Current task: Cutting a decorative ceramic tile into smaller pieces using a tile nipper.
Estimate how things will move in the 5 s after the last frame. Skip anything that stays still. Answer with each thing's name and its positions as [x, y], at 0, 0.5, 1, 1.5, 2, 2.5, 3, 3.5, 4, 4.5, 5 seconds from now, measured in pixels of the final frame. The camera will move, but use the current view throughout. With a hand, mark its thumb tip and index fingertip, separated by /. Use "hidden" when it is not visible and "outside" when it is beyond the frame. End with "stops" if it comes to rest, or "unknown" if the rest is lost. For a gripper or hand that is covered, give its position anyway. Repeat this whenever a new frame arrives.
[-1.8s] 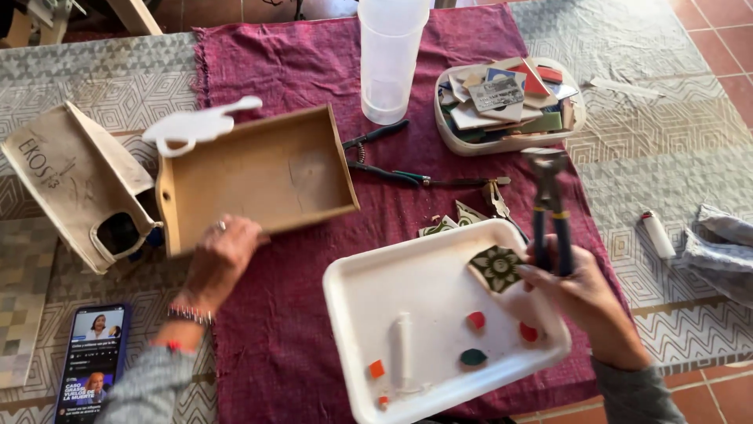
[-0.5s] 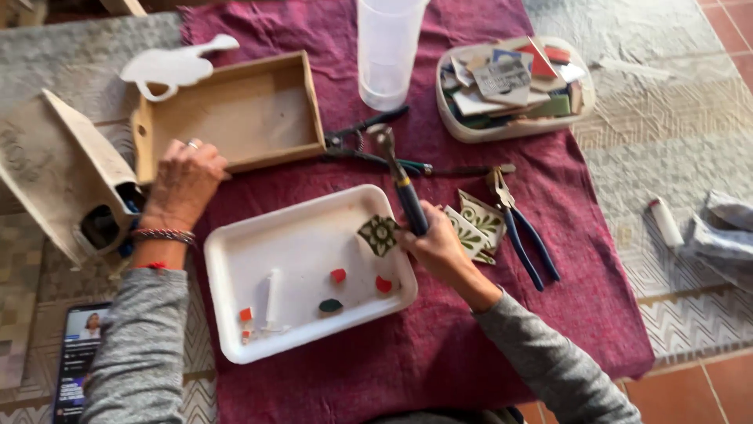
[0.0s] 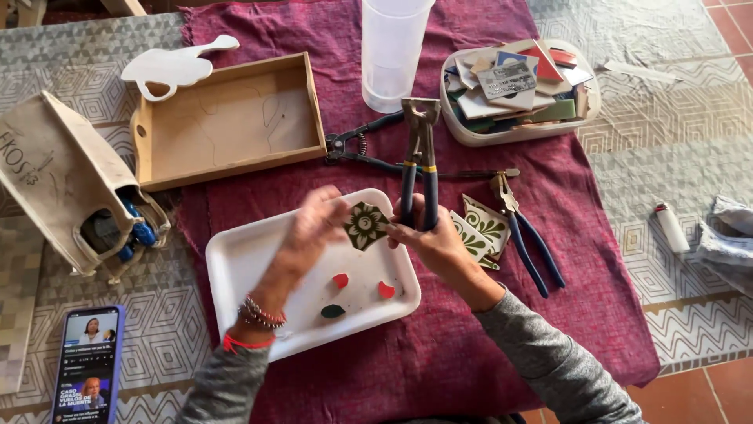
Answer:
green and white flower-patterned tile piece: [366, 225] [322, 217] [325, 221] [316, 207] [315, 208] [324, 212] [327, 215] [326, 216] [324, 214] [312, 213] [316, 215]
tile nipper with blue and yellow handles: [420, 165] [413, 196] [415, 217] [405, 227] [398, 238] [397, 242] [396, 242] [398, 243] [395, 245] [404, 237] [398, 239]
left hand: [336, 198]/[337, 189] [338, 216]/[329, 215] [337, 227]/[325, 215] [321, 218]/[299, 203] [309, 214]/[301, 188] [319, 220]/[305, 189] [327, 226]/[307, 192] [329, 225]/[307, 191] [323, 223]/[304, 191] [308, 218]/[298, 193] [324, 222]/[304, 194]
right hand: [384, 230]/[391, 214] [409, 234]/[415, 229] [421, 243]/[424, 219] [423, 253]/[419, 221] [428, 265]/[416, 226] [427, 268]/[413, 226] [425, 266]/[412, 227] [424, 267]/[412, 232] [418, 260]/[416, 238] [430, 264]/[417, 228] [427, 266]/[414, 223]

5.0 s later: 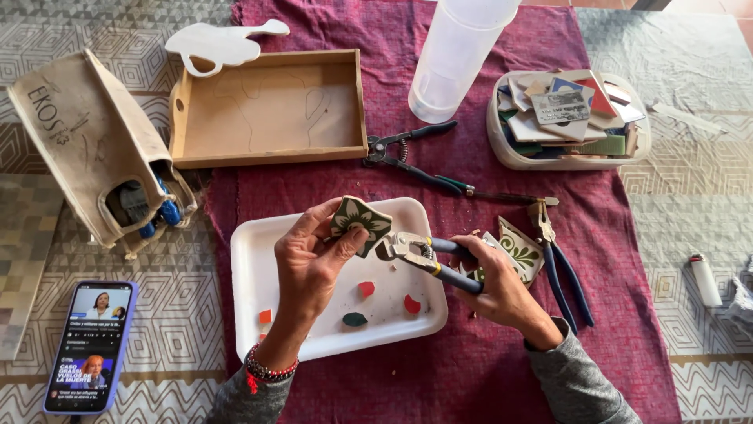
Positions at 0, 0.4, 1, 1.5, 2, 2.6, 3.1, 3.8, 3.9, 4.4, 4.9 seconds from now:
left hand: [368, 234]/[349, 200] [371, 237]/[351, 204] [366, 235]/[346, 204] [355, 231]/[337, 212] [363, 234]/[342, 218] [370, 238]/[346, 219] [369, 239]/[347, 219] [357, 228]/[346, 188] [362, 240]/[324, 188] [361, 233]/[342, 190] [367, 240]/[352, 197]
right hand: [459, 292]/[450, 243] [456, 290]/[445, 249] [454, 288]/[446, 260] [460, 288]/[452, 252] [458, 292]/[447, 253] [453, 291]/[443, 250] [458, 291]/[445, 257] [465, 287]/[453, 250] [463, 284]/[453, 245] [457, 293]/[445, 250] [456, 293]/[443, 249]

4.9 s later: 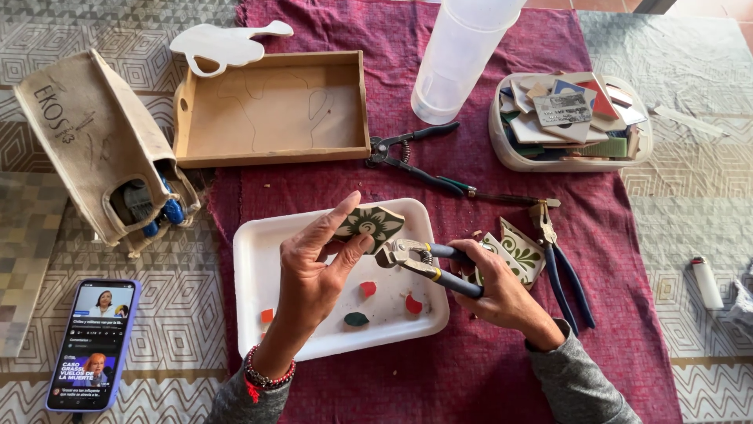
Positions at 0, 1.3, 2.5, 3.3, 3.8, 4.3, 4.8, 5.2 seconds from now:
green and white flower-patterned tile piece: [369, 227] [367, 228] [360, 237] stops
left hand: [371, 241]/[357, 198] [369, 242]/[352, 197] [371, 241]/[357, 214] stops
right hand: [458, 295]/[446, 251] [457, 296]/[446, 270] [456, 298]/[445, 256] [456, 297]/[443, 262] [456, 295]/[447, 271] [454, 296]/[444, 260] stops

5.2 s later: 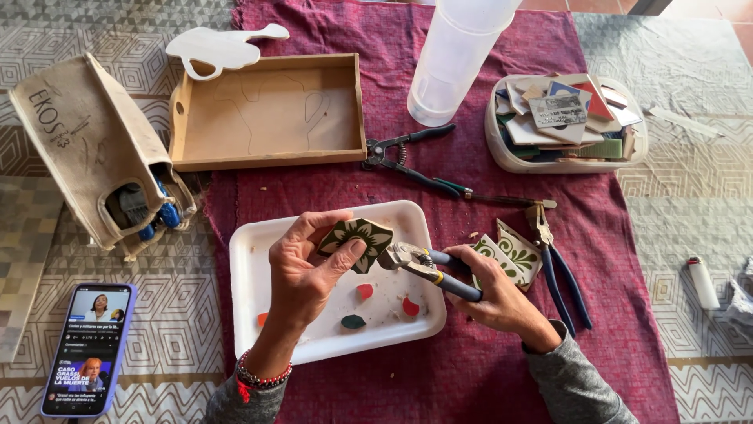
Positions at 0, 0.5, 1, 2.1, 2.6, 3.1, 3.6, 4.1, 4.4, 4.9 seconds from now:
green and white flower-patterned tile piece: [358, 244] [359, 245] [357, 245] [353, 245] [351, 250] [353, 251] [348, 245] [352, 237] [341, 233] [349, 230]
tile nipper with blue and yellow handles: [431, 266] [431, 271] [432, 268] [428, 266] [432, 266] [433, 268] [431, 266] [453, 238] [434, 253] [426, 265]
left hand: [367, 249]/[353, 217] [366, 248]/[353, 219] [364, 247]/[353, 221] [363, 247]/[346, 221] [361, 249]/[347, 229] [362, 251]/[349, 229] [354, 245]/[341, 223] [357, 242]/[339, 215] stops
right hand: [452, 297]/[440, 258] [457, 298]/[440, 261] [459, 300]/[440, 264] [455, 301]/[439, 263] [453, 299]/[438, 260] [459, 296]/[441, 264] [456, 300]/[441, 269] [466, 278]/[454, 249] [459, 290]/[448, 252] [454, 301]/[440, 260]

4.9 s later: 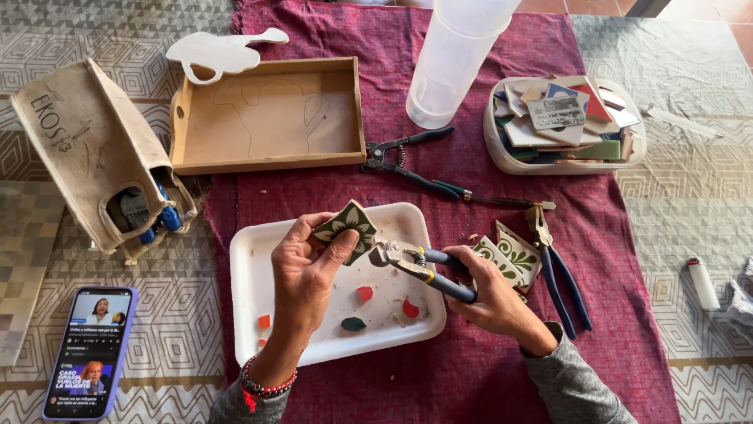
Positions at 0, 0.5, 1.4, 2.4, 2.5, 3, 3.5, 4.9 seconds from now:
left hand: [355, 236]/[344, 222] [366, 243]/[348, 224] [355, 238]/[352, 232] [370, 251]/[353, 215] [371, 253]/[353, 217] [369, 253]/[354, 216] [371, 254]/[358, 220] [359, 248]/[354, 242]

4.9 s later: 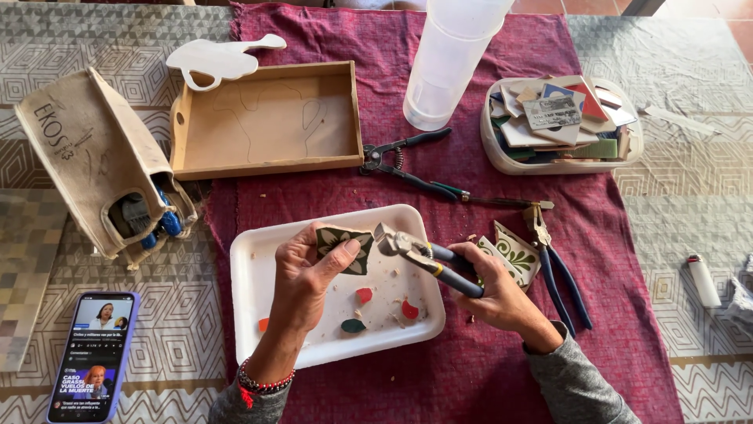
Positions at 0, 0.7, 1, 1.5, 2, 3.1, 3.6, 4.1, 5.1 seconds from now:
green and white flower-patterned tile piece: [345, 247] [347, 247] [349, 248] [349, 251] [346, 244] [348, 232] [355, 231] [361, 232] [360, 234]
left hand: [356, 249]/[351, 244] [364, 251]/[354, 235] [367, 254]/[357, 242] [366, 256]/[357, 245] [362, 249]/[360, 228] [355, 242]/[342, 195] [362, 245]/[340, 207] stops
right hand: [454, 297]/[441, 259] [450, 300]/[437, 262] [450, 304]/[435, 267] [452, 299]/[439, 274] [460, 293]/[447, 271] [455, 300]/[442, 261] [452, 300]/[439, 259] [450, 305]/[436, 263] [454, 301]/[440, 274]

